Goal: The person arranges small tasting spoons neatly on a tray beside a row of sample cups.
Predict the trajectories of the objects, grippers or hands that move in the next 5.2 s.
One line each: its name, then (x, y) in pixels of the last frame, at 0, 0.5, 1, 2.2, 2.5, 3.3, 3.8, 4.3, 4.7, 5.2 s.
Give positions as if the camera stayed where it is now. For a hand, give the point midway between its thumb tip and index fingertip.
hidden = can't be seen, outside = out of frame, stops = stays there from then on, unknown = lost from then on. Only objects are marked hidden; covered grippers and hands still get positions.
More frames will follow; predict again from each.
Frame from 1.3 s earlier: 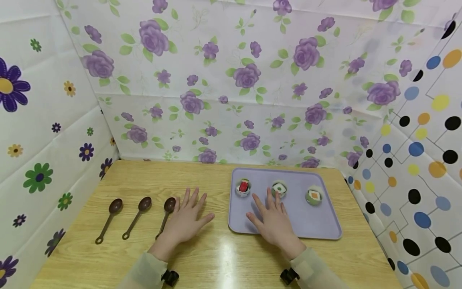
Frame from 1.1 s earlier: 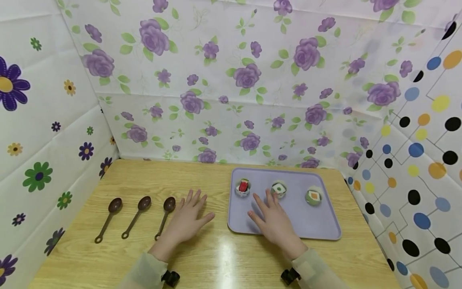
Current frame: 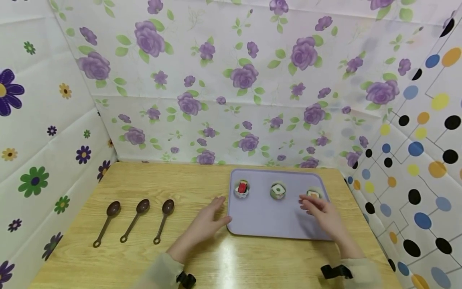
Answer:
lavender plastic tray: (282, 204) (282, 204) (282, 205) (267, 204) (258, 203) (245, 203) stops
left hand: (225, 205) (229, 209) (230, 214) (216, 217) (206, 217) unknown
right hand: (297, 197) (329, 201) (329, 209) (314, 207) (305, 206) (293, 204) (291, 211) (290, 213) stops

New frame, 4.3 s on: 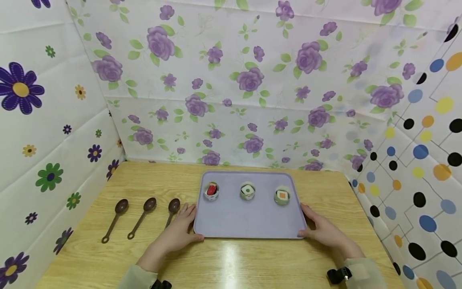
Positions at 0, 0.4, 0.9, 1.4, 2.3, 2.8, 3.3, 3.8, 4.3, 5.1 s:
brown plastic spoon: (115, 219) (115, 219) (115, 219) (115, 219) (115, 219) (115, 219) (115, 218) (114, 219) (115, 219) (134, 203)

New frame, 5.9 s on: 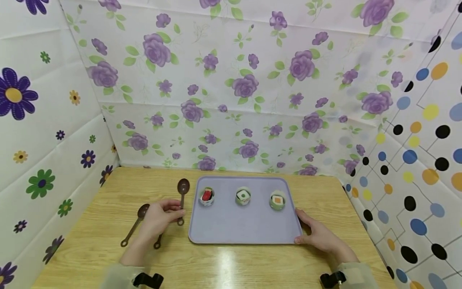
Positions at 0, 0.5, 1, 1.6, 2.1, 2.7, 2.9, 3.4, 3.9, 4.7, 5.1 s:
brown plastic spoon: (182, 201) (212, 203) (220, 203) stops
left hand: (183, 205) (211, 209) (219, 207) (222, 207) (223, 206) (222, 208) (221, 208) (221, 208) (221, 207) (216, 199) (208, 203)

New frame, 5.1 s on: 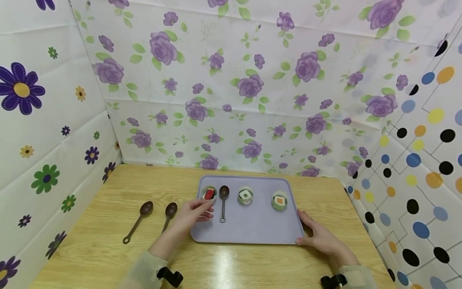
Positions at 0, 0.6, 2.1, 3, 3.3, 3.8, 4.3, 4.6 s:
left hand: (210, 202) (183, 202) (131, 219) (136, 221) stops

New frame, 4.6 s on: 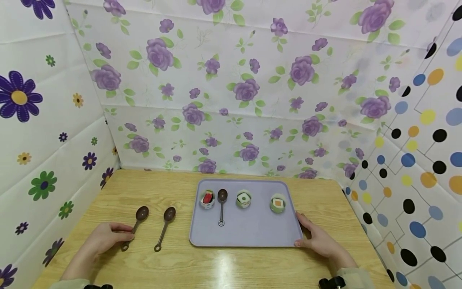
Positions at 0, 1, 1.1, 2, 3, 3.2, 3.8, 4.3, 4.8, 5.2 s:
brown plastic spoon: (136, 226) (133, 224) (133, 223) (150, 209) (205, 203) (217, 204) (248, 209) (259, 205) stops
left hand: (135, 229) (133, 227) (134, 225) (151, 214) (205, 208) (216, 209) (245, 214) (257, 210) stops

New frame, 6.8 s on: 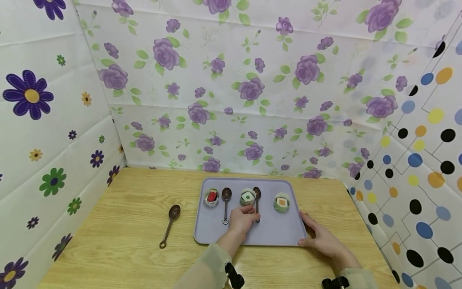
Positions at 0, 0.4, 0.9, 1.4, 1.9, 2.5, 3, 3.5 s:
left hand: (253, 208) (252, 207) (246, 204) (238, 201) (213, 198) (166, 203) (163, 221) (167, 227)

